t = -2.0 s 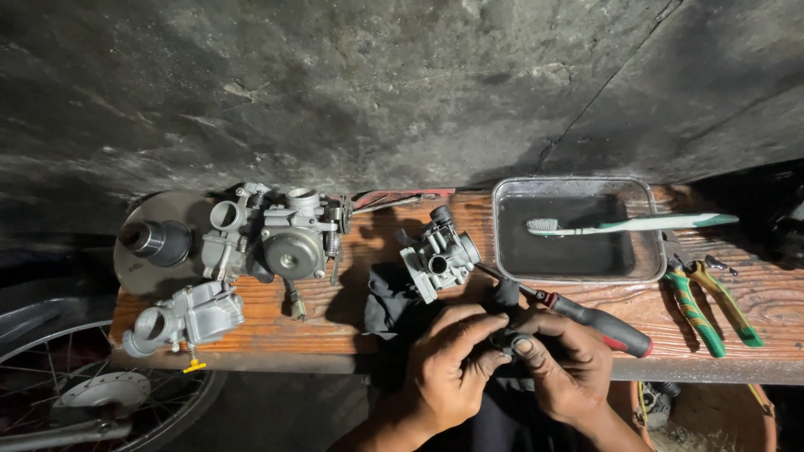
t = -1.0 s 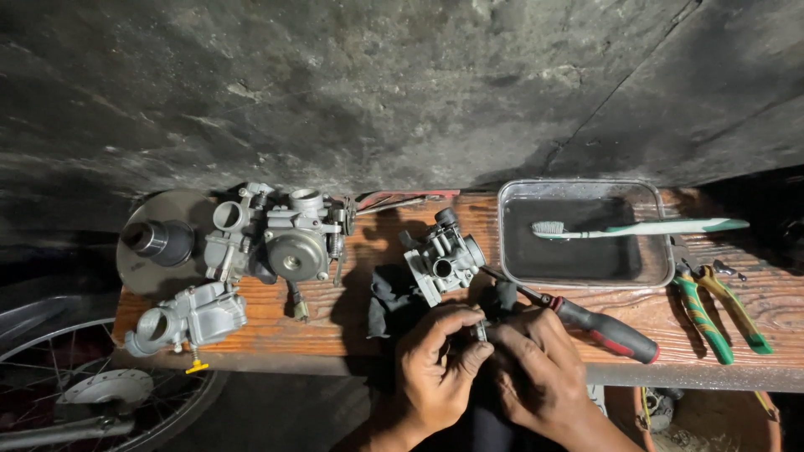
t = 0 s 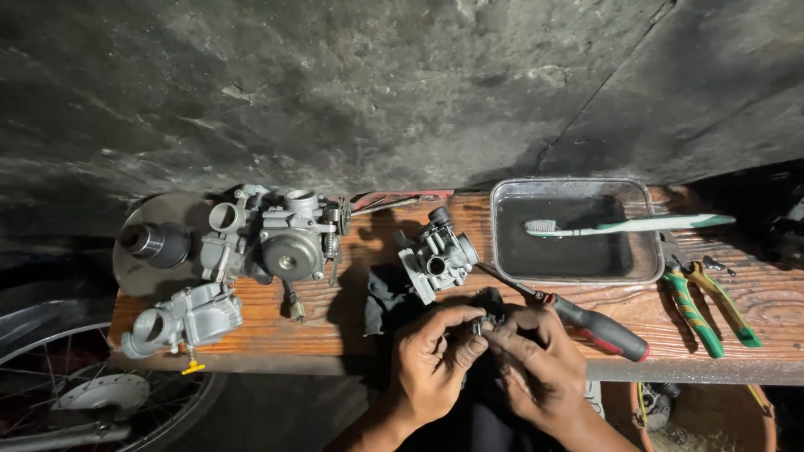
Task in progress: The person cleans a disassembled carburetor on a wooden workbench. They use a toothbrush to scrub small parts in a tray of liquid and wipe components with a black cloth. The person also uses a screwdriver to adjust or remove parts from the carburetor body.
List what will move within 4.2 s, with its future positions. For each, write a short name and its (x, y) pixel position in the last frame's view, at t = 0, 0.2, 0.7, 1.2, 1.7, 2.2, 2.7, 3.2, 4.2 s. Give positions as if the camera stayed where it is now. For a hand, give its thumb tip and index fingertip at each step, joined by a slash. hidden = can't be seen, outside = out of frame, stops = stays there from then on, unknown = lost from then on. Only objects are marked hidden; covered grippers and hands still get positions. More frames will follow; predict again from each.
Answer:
small round metal cap: (479, 328) (480, 331) (487, 333) (480, 331) (483, 330) (484, 329) (496, 332) (479, 331) hidden
right hand: (505, 366)/(491, 329) (499, 349)/(492, 326) (514, 344)/(502, 334) (501, 362)/(494, 332) (530, 343)/(512, 340) (501, 339)/(499, 314) (510, 355)/(500, 333) (490, 364)/(493, 340) (496, 369)/(484, 336)

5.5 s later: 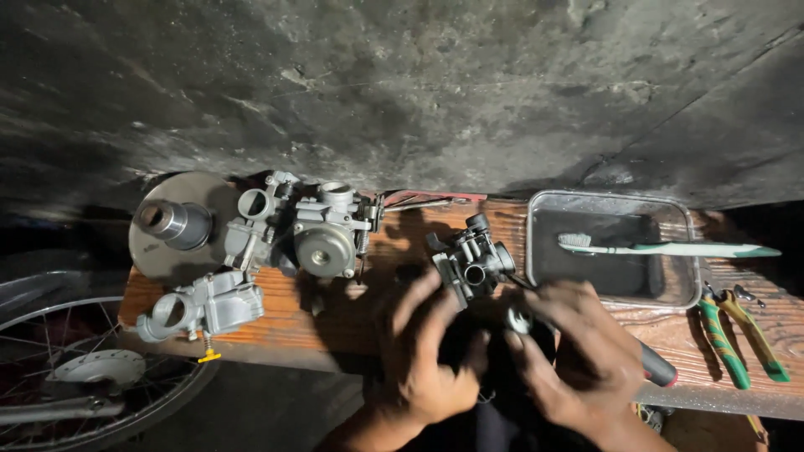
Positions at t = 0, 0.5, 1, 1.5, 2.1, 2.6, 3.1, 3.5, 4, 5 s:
small round metal cap: (518, 321) (485, 273) (509, 297) (519, 311) (520, 317) stops
small silver carburetor with black knob: (474, 265) (475, 267) (480, 287) (488, 297) stops
left hand: (482, 334)/(451, 295) (479, 310)/(448, 254) (469, 317)/(467, 284) (476, 328)/(484, 294) stops
right hand: (516, 333)/(531, 299) (488, 296)/(487, 271) (513, 309)/(522, 292) (521, 324)/(530, 296) (508, 330)/(522, 302) (511, 334)/(526, 306) (509, 330)/(520, 305) (513, 327)/(518, 309) (510, 330)/(520, 299) (507, 328)/(522, 289)

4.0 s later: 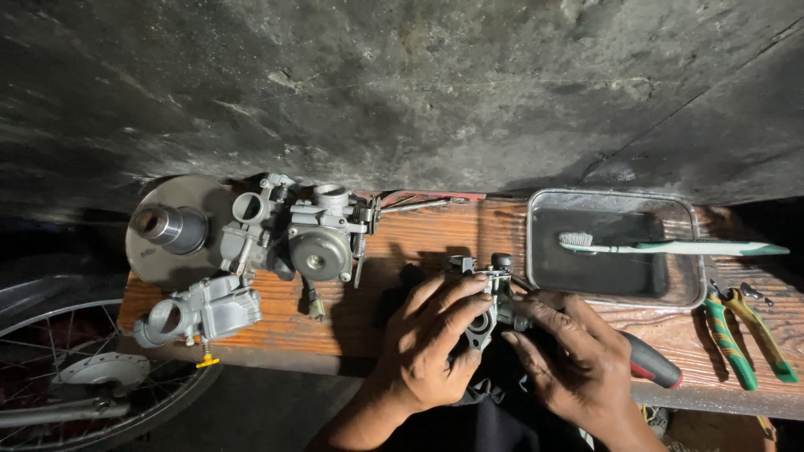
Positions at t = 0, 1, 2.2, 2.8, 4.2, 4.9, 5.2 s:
right hand: (510, 333)/(519, 302) (507, 332)/(521, 291) (512, 331)/(532, 308) (516, 328)/(528, 317) (519, 338)/(534, 297) (514, 327)/(530, 309) (520, 334)/(536, 295)

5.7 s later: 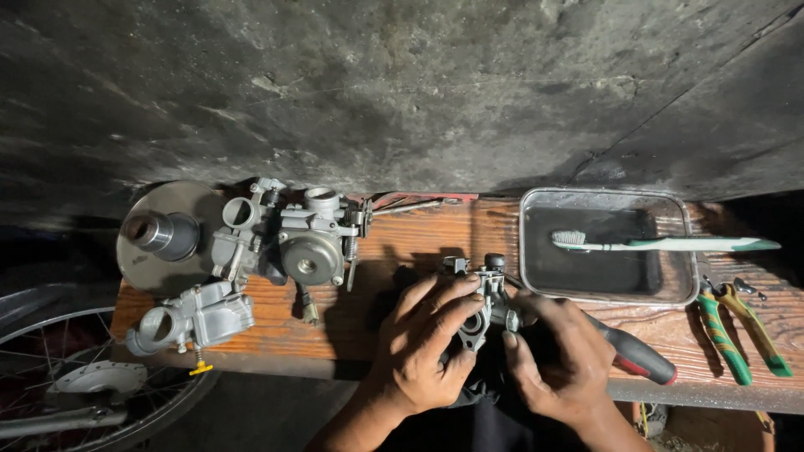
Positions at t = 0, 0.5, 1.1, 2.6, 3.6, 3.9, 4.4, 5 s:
right hand: (515, 335)/(525, 301) (512, 334)/(527, 306) (510, 328)/(518, 304) (503, 324)/(510, 299) (500, 333)/(510, 303) (500, 334)/(506, 301) (506, 336)/(515, 307) (504, 328)/(518, 308)

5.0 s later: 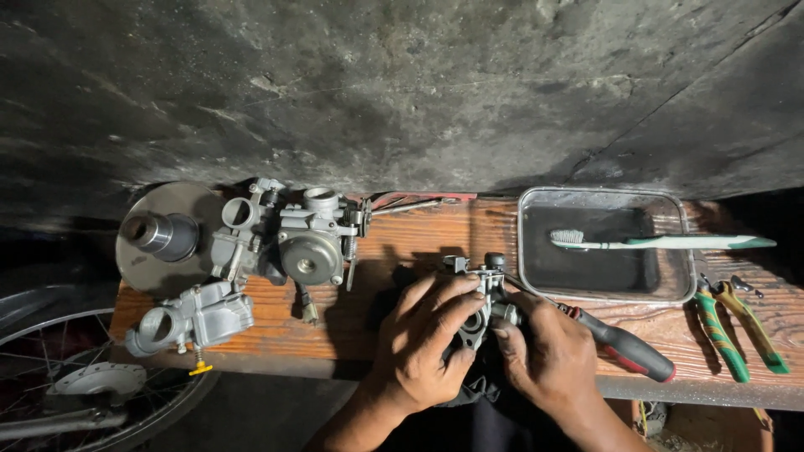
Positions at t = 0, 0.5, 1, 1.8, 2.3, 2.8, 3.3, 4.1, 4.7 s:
small round metal cap: (510, 314) (512, 317) hidden hidden (508, 321) (487, 313) (479, 347) hidden hidden
small silver carburetor with black knob: (482, 304) (483, 305) (481, 308) (478, 306) (477, 308) (465, 313) (450, 367) (442, 383) (445, 390)
black cloth: (486, 374) (516, 355) (509, 342) (497, 344) (520, 345) (517, 343) (524, 333) (462, 332) (466, 350)
left hand: (466, 331)/(479, 298) (478, 334)/(476, 297) (468, 337)/(477, 294) (466, 330)/(477, 292) (473, 336)/(466, 296) (458, 363)/(418, 287) (447, 351)/(450, 314) (439, 348)/(442, 332) (436, 352)/(427, 315)
right hand: (503, 326)/(518, 306) (499, 382)/(518, 343) (534, 360)/(526, 332) (511, 311)/(518, 318) (575, 329)/(579, 325) (570, 324)/(573, 318) (575, 332)/(575, 318) (484, 350)/(480, 341) (491, 352)/(486, 318)

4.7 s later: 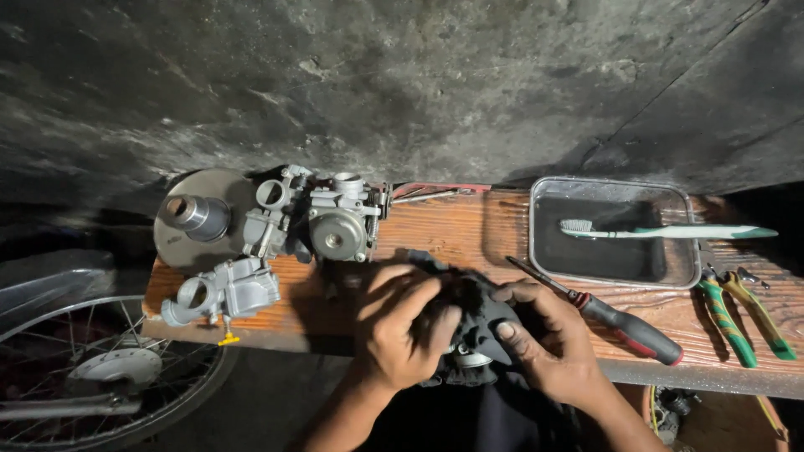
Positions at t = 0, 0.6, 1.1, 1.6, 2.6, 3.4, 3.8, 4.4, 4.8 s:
small round metal cap: hidden hidden hidden (485, 300) (409, 300) (301, 285) (288, 263) (291, 260) (298, 263)
small silver carburetor with black knob: (462, 348) (456, 331) (453, 336) (451, 321) (390, 321) (305, 311) (293, 298) (294, 297) (303, 300)
black cloth: (480, 318) (497, 307) (477, 308) (500, 304) (483, 297) (474, 297) (475, 297) (474, 294) (436, 275)
left hand: (454, 311)/(445, 283) (484, 357)/(453, 286) (481, 349)/(443, 287) (483, 344)/(435, 278) (425, 351)/(354, 301) (352, 328)/(250, 321) (328, 308)/(241, 298) (330, 315)/(243, 304) (330, 354)/(251, 332)
right hand: (503, 325)/(498, 297) (512, 287)/(515, 311) (503, 308)/(506, 306) (538, 283)/(538, 291) (448, 375)/(447, 314) (486, 345)/(480, 307) (487, 346)/(483, 306) (489, 337)/(477, 305) (473, 314)/(487, 288)

